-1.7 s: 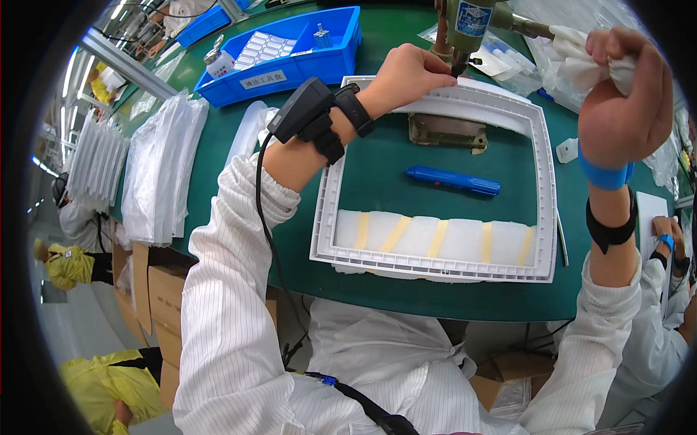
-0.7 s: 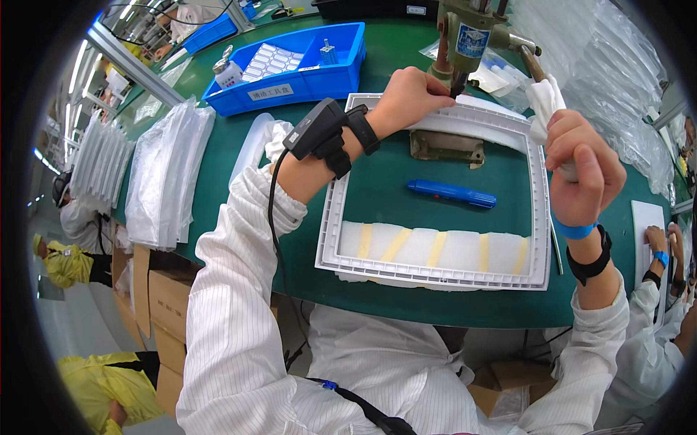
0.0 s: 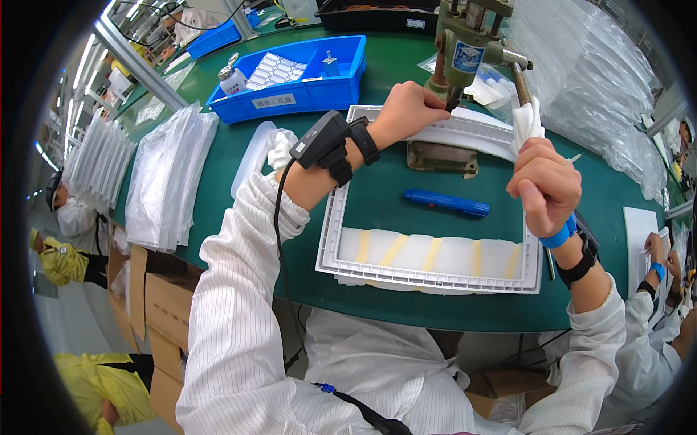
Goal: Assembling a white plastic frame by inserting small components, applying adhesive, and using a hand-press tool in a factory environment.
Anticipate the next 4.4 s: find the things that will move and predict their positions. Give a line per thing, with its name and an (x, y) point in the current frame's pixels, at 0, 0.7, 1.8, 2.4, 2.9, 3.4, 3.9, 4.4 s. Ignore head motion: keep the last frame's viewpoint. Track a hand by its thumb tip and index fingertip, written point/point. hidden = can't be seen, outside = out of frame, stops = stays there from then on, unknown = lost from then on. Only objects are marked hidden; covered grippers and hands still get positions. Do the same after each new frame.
white rectangular plastic frame: (433, 200) (432, 201) (443, 194) (437, 195) (441, 235) (446, 216) stops
cloth-wrapped hand-press lever: (528, 122) (517, 125) outside outside outside outside outside outside
small flat black piece: (449, 110) (448, 111) (450, 94) (353, 130) (299, 210) (331, 348) (411, 207) (461, 107)
left hand: (448, 118)/(439, 109) (447, 117)/(439, 109) (434, 105)/(426, 99) (350, 125)/(352, 129) (293, 208)/(304, 204) (333, 350)/(331, 351) (292, 268)/(295, 263) (448, 112)/(443, 105)
right hand: (526, 186)/(522, 189) (494, 190)/(500, 195) outside (528, 210)/(545, 219) (543, 199)/(548, 201) (472, 129)/(481, 122) (540, 90)/(541, 92) outside

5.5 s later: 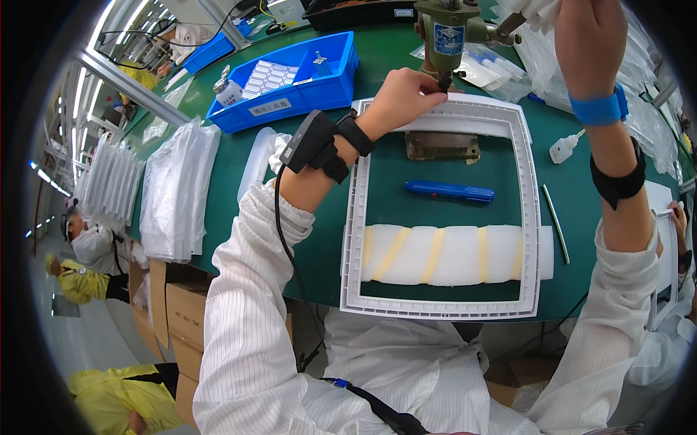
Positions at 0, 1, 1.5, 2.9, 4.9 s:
cloth-wrapped hand-press lever: (537, 10) (543, 51) (544, 63) (538, 71) (543, 18)

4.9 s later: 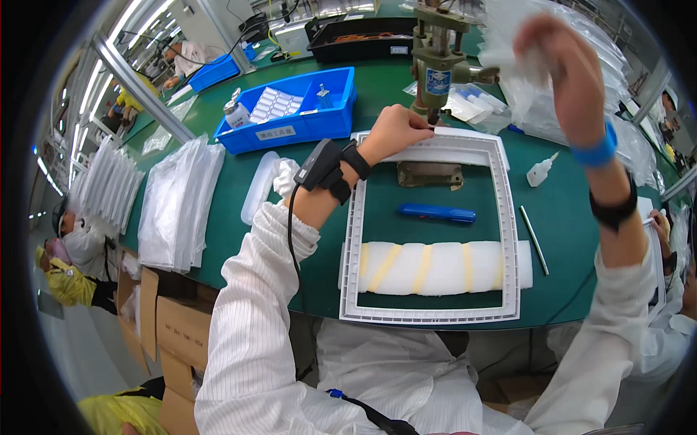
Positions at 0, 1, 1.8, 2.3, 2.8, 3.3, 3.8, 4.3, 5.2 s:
white rectangular plastic frame: (430, 225) (440, 227) (436, 213) stops
cloth-wrapped hand-press lever: (523, 63) (482, 10) (482, 10) (482, 10) (475, 11) (492, 25) (510, 45) (507, 68) hidden
small flat black piece: (432, 128) (342, 175) (306, 301) (370, 209) (414, 147) (425, 128) (441, 126) stops
left hand: (431, 135)/(425, 127) (338, 173)/(341, 176) (305, 303)/(306, 306) (309, 290)/(315, 289) (411, 150)/(410, 144) (424, 135)/(421, 129) (440, 133)/(433, 126) stops
right hand: (548, 43)/(519, 41) (520, 230)/(528, 235) (458, 149)/(470, 141) (488, 139)/(491, 132) outside outside outside (545, 18)/(535, 4) unknown

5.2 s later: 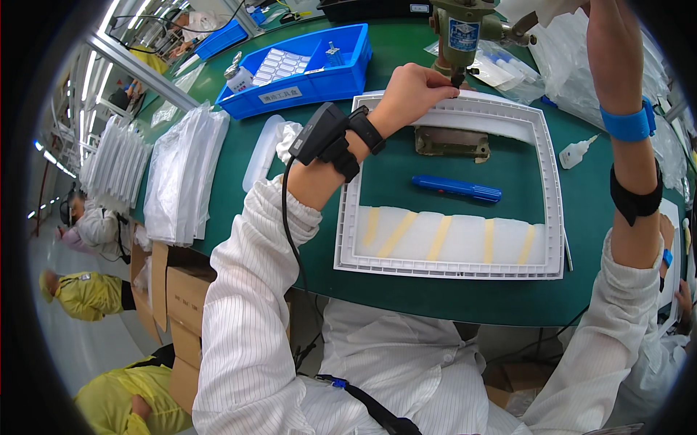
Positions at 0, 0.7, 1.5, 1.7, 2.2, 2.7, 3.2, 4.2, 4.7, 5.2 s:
white rectangular plastic frame: (450, 185) (452, 184) (450, 185) (449, 185) (450, 185) (449, 186) (452, 186) (450, 187) (456, 186) (454, 246)
cloth-wrapped hand-press lever: hidden (550, 53) (538, 69) (535, 73) (529, 99) (518, 114) (520, 111) outside outside outside
small flat black piece: (456, 87) (458, 88) (456, 89) (455, 89) (457, 90) (456, 92) (457, 93) (450, 90) (401, 110) (341, 250)

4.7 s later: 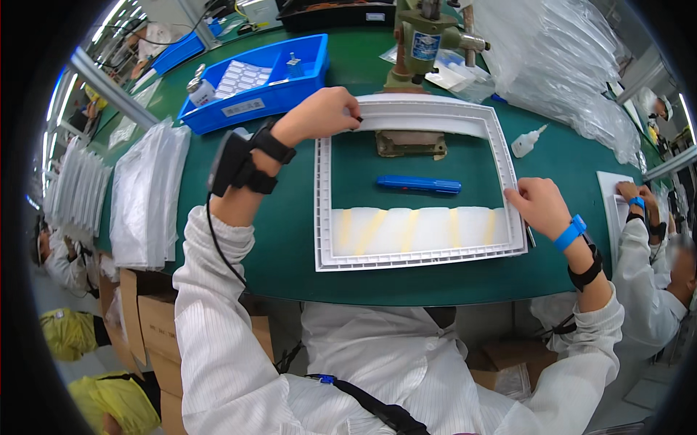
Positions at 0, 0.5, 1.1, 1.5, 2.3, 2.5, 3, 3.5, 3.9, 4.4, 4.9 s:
white rectangular plastic frame: (416, 184) (422, 235) (414, 205) (399, 197) (402, 201) stops
cloth-wrapped hand-press lever: (467, 9) (467, 9) (467, 9) (467, 9) (467, 9) outside outside outside (483, 28) (493, 75) (487, 104)
small flat black piece: (358, 119) (319, 255) (319, 285) (328, 198) (396, 90) (403, 95) (409, 102) stops
left hand: (357, 124)/(356, 115) (313, 260)/(316, 252) (317, 290)/(319, 289) (328, 210)/(325, 205) (395, 96)/(391, 93) (403, 100)/(399, 95) (407, 107)/(402, 100) stops
right hand: (509, 192)/(522, 203) (487, 149)/(497, 149) (418, 112)/(426, 102) (421, 112)/(431, 103) (494, 8)/(490, 4) outside outside outside (553, 18)/(545, 2) (536, 85)/(535, 71) (501, 149)/(498, 143)

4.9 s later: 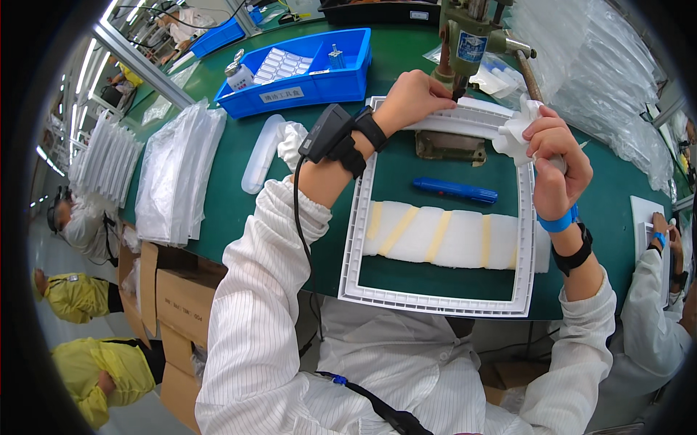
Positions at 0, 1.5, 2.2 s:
cloth-wrapped hand-press lever: (536, 111) (519, 120) (564, 20)
right hand: (544, 161)/(542, 154) (507, 172)/(504, 174) (592, 4)/outside

